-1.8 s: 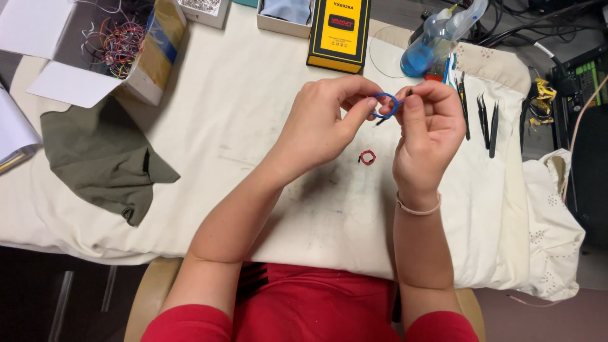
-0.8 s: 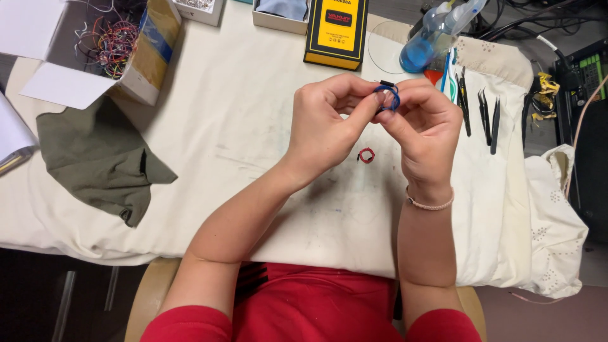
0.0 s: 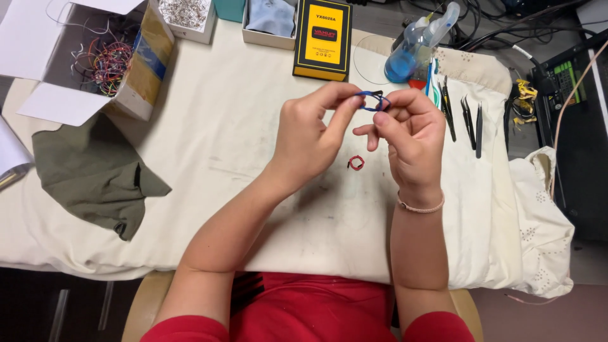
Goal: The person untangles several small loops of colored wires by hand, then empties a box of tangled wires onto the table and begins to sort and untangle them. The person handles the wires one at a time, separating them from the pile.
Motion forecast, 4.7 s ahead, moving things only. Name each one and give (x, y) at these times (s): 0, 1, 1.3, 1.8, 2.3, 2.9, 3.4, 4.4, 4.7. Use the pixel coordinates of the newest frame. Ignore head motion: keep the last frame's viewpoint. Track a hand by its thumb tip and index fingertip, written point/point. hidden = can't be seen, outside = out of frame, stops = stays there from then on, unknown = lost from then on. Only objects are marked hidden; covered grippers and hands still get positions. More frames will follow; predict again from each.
blue jumper wire: (371, 101) (386, 82) (381, 94) (363, 108) (361, 118) (374, 113) (373, 110) (352, 96) (327, 92)
left hand: (353, 97)/(365, 95) (370, 110)/(370, 92) (362, 100)/(367, 91) (354, 98)/(363, 90) (332, 78)/(322, 78) (361, 116)/(365, 111) (361, 113)/(373, 103) (333, 81)/(340, 78) (313, 62)/(318, 63)
right hand: (380, 110)/(382, 106) (436, 92)/(426, 97) (415, 100)/(405, 110) (371, 107)/(376, 97) (377, 112)/(382, 118) (389, 106)/(395, 108) (383, 106)/(390, 111) (376, 111)/(383, 114) (348, 125)/(350, 118)

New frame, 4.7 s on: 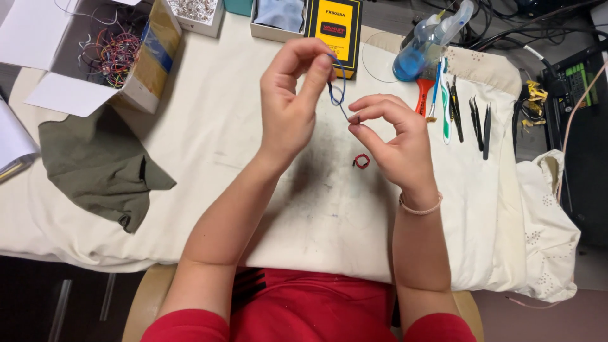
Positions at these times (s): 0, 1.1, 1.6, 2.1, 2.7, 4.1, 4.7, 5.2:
blue jumper wire: (336, 88) (299, 76) hidden hidden hidden hidden hidden hidden
red jumper wire: (361, 161) (361, 161) (360, 130) (359, 102) (368, 91) (375, 81) (368, 82) (367, 90)
left hand: (324, 57)/(329, 58) (279, 39)/(314, 79) unknown
right hand: (356, 122)/(358, 115) (345, 127)/(342, 137) (354, 163)/(359, 154) (364, 95)/(363, 93) (370, 94)/(372, 89) (384, 84)/(374, 82) (365, 97)/(368, 92) (367, 101)/(369, 97)

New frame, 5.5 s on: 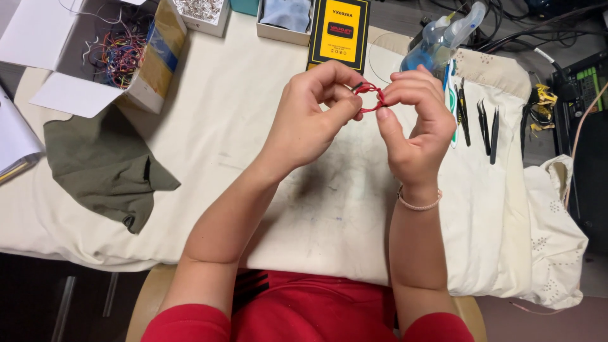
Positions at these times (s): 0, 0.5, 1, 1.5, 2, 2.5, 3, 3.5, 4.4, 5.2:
red jumper wire: (370, 96) (379, 95) (381, 95) (390, 95) (375, 98) (375, 91) (372, 99) (360, 81) (373, 117) (385, 90)
left hand: (357, 100)/(363, 90) (368, 95)/(367, 101) (357, 86)/(373, 91) (372, 94)/(378, 95) (365, 89)/(366, 91) (360, 87)/(371, 82) (369, 89)/(364, 85) (348, 67)/(353, 63) (374, 104)/(380, 96) (358, 85)/(356, 70)
right hand: (382, 106)/(385, 106) (396, 93)/(393, 88) (379, 98)/(385, 83) (390, 88)/(400, 88) (394, 95)/(402, 90) (402, 95)/(402, 89) (374, 100)/(382, 94) (380, 106)/(383, 108) (381, 99)/(383, 99) (407, 96)/(408, 93)

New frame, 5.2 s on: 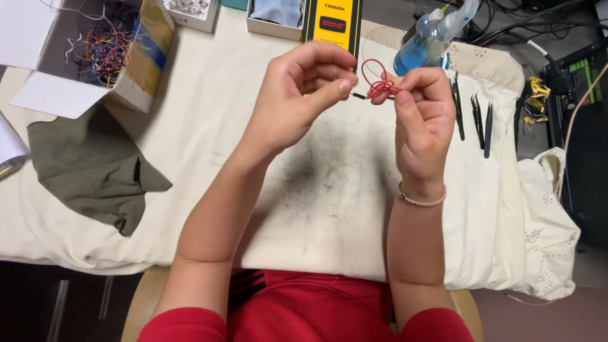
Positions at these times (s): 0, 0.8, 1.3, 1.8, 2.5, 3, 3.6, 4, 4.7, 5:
red jumper wire: (379, 85) (374, 94) (365, 89) (365, 82) (361, 108) (397, 110) (394, 101) hidden hidden hidden
white cardboard box with yellow and blue tape: (110, 56) (110, 56) (110, 56) (110, 56) (110, 56) (110, 56) (110, 56) (110, 56) (147, 46) (130, 45)
tangled bundle of multicolored wires: (105, 55) (105, 55) (105, 55) (105, 55) (105, 55) (105, 55) (105, 55) (105, 55) (147, 27) (126, 35)
left hand: (351, 81)/(349, 66) (371, 98)/(372, 102) (350, 90)/(354, 89) (351, 78)/(358, 68) (350, 101)/(339, 79) (374, 104)/(358, 69) (311, 45)/(325, 55) (289, 84)/(289, 111) (120, 38)/(125, 33) (150, 78)/(151, 73)
right hand: (401, 92)/(402, 89) (384, 100)/(395, 91) (448, 103)/(445, 88) (371, 93)/(381, 81) (384, 110)/(374, 119) (442, 101)/(423, 133) (476, 93)/(470, 87) (416, 85)/(415, 78) (314, 106)/(312, 108) (316, 103)/(314, 104)

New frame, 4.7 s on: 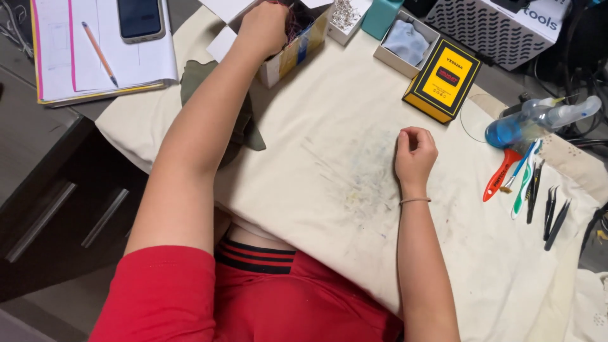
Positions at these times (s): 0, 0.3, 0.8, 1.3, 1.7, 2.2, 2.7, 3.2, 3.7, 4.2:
white cardboard box with yellow and blue tape: (288, 36) (283, 31) (424, 134) (447, 153) (453, 139) (463, 143) (539, 163) (292, 69) (303, 84) (307, 89)
tangled bundle of multicolored wires: (296, 23) (285, 23) (414, 138) (418, 154) (405, 167) (412, 166) (416, 160) (401, 150) (451, 155) (511, 162)
left hand: (275, 24)/(280, 21) (287, 60)/(286, 57) (436, 184)/(414, 166) (460, 109)/(467, 102) (409, 93)/(432, 94) (376, 123)/(385, 107) (422, 190)/(404, 109) (314, 96)/(277, 67) (330, 111)/(262, 96) (386, 175)/(393, 158)
right hand: (405, 134)/(402, 135) (408, 131)/(406, 132) (442, 175)/(404, 140) (463, 173)/(444, 156) (472, 147)/(528, 115) (459, 133)/(504, 116) outside/(563, 138) (423, 160)/(424, 147) unknown

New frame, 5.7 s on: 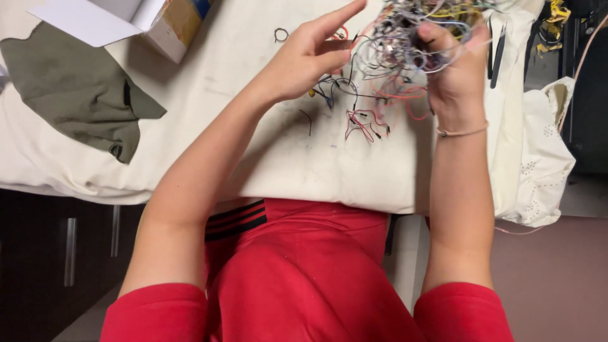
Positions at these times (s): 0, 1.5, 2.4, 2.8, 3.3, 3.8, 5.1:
tangled bundle of multicolored wires: (413, 38) (459, 103) stops
small dark wire loop: (281, 35) (281, 35) (281, 35) (278, 44) (290, 48) (300, 67) (305, 77)
left hand: (348, 55)/(363, 3) (299, 99)/(307, 96) (261, 60)/(272, 43) (274, 47)/(276, 45) (290, 47)/(291, 44) (300, 62)/(299, 60) (301, 86)/(293, 92)
right hand: (422, 28)/(455, 6) (347, 109)/(328, 83) (451, 97)/(498, 71) (388, 75)/(382, 61) (306, 50)/(303, 36) (306, 68)/(305, 69) (315, 70)/(313, 74)

